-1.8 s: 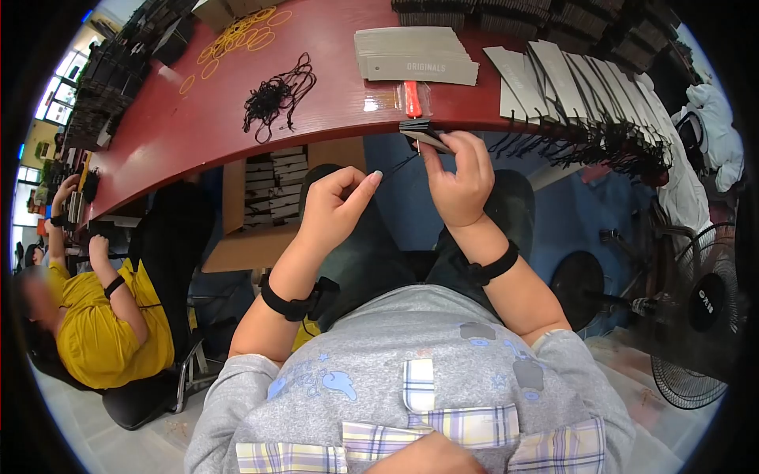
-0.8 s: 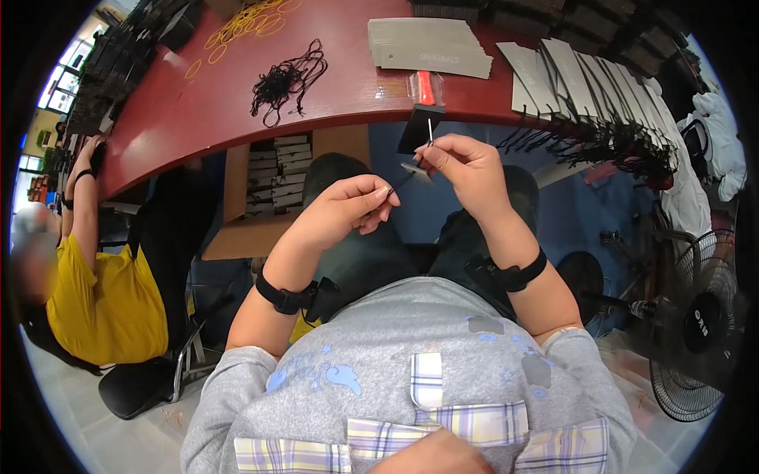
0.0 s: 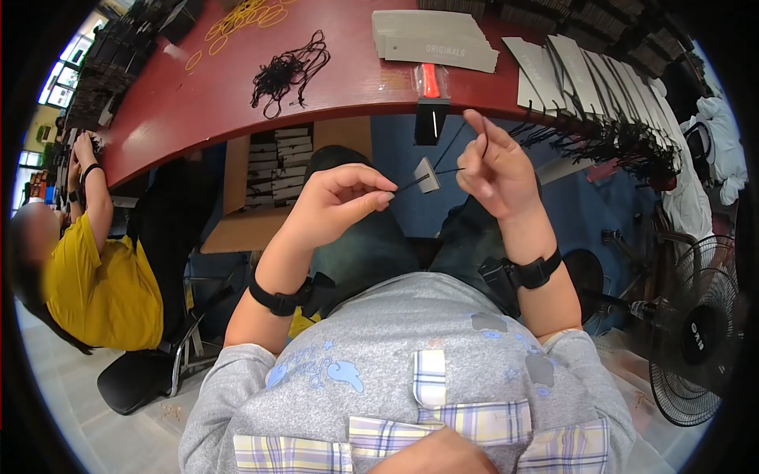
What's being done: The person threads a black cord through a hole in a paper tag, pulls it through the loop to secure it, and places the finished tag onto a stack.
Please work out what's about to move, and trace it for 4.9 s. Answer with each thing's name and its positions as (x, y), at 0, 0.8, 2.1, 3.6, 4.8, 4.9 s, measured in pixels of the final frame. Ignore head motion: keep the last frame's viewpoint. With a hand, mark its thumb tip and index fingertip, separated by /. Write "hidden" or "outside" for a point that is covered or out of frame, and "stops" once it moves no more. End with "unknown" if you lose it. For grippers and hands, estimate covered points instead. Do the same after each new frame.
grey paper tag: (426, 175) (404, 184) (574, 70) stops
black cord loop: (441, 164) (431, 170) (606, 129) hidden hidden hidden
grey paper tag: hidden hidden (438, 44) (431, 151) (437, 121) (439, 124)
black cord loop: hidden hidden hidden (348, 148) (407, 147) (404, 150)
left hand: (385, 200)/(392, 188) (406, 203)/(410, 165) (333, 111)/(315, 84) (390, 169)/(381, 137) (378, 178)/(373, 169) (378, 178)/(374, 171)
right hand: (481, 149)/(456, 115) (462, 131)/(452, 132) (617, 116)/(617, 130) (439, 160)/(450, 160) (421, 125)/(450, 115) (429, 128)/(453, 121)

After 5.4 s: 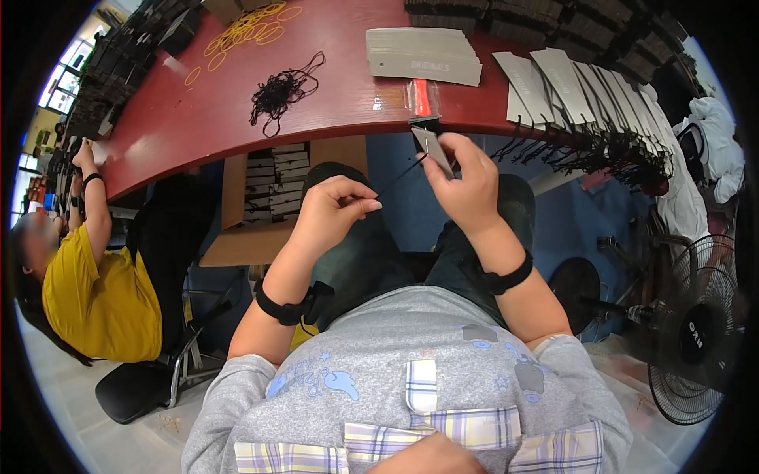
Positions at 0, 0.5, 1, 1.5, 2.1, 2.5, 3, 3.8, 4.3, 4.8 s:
grey paper tag: (432, 150) (399, 200) (398, 204) (399, 205) (405, 199) (391, 205) (402, 201) (560, 81) stops
black cord loop: (401, 177) (405, 194) (414, 186) (427, 173) (406, 166) (426, 190) (430, 199) hidden hidden hidden
grey paper tag: hidden hidden hidden hidden hidden hidden hidden (424, 60) (420, 58) (432, 177)
black cord loop: hidden hidden hidden hidden hidden hidden (303, 71) (334, 95) (318, 96) (374, 130)
left hand: (376, 203)/(373, 198) (388, 227)/(390, 223) (376, 213)/(381, 209) (361, 206)/(375, 191) (410, 223)/(406, 180) (402, 222)/(398, 182) (399, 217)/(412, 181) (326, 133)/(326, 119) (305, 78)/(310, 86) (372, 163)/(391, 177)
right hand: (428, 157)/(442, 144) (420, 167)/(412, 163) (437, 161)/(434, 166) (437, 167)/(411, 141) (419, 161)/(391, 157) (478, 152)/(453, 159) (418, 200)/(429, 203) (495, 92)/(502, 75) (455, 78)/(458, 67) (438, 189)/(448, 184)

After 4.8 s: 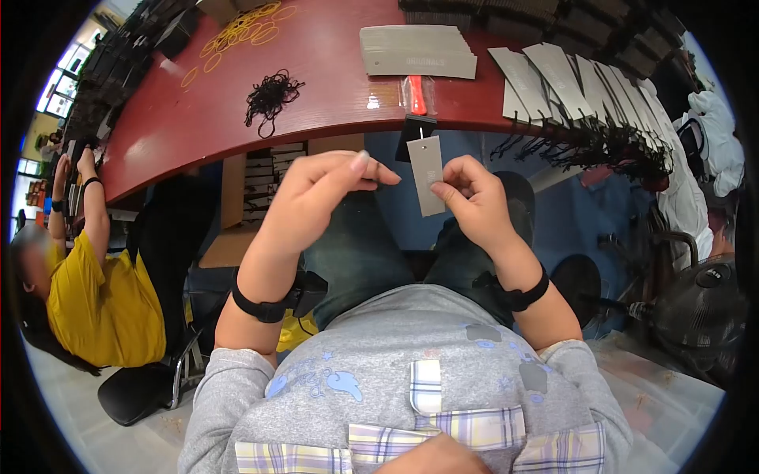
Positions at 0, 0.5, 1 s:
grey paper tag: (427, 175) (427, 173) (418, 157)
black cord loop: (366, 129) (425, 169) (408, 172)
left hand: (365, 162)/(385, 176) (405, 180)/(427, 165) (402, 169)/(412, 159)
right hand: (434, 187)/(444, 182) (433, 183)/(445, 180) (419, 171)/(431, 172)

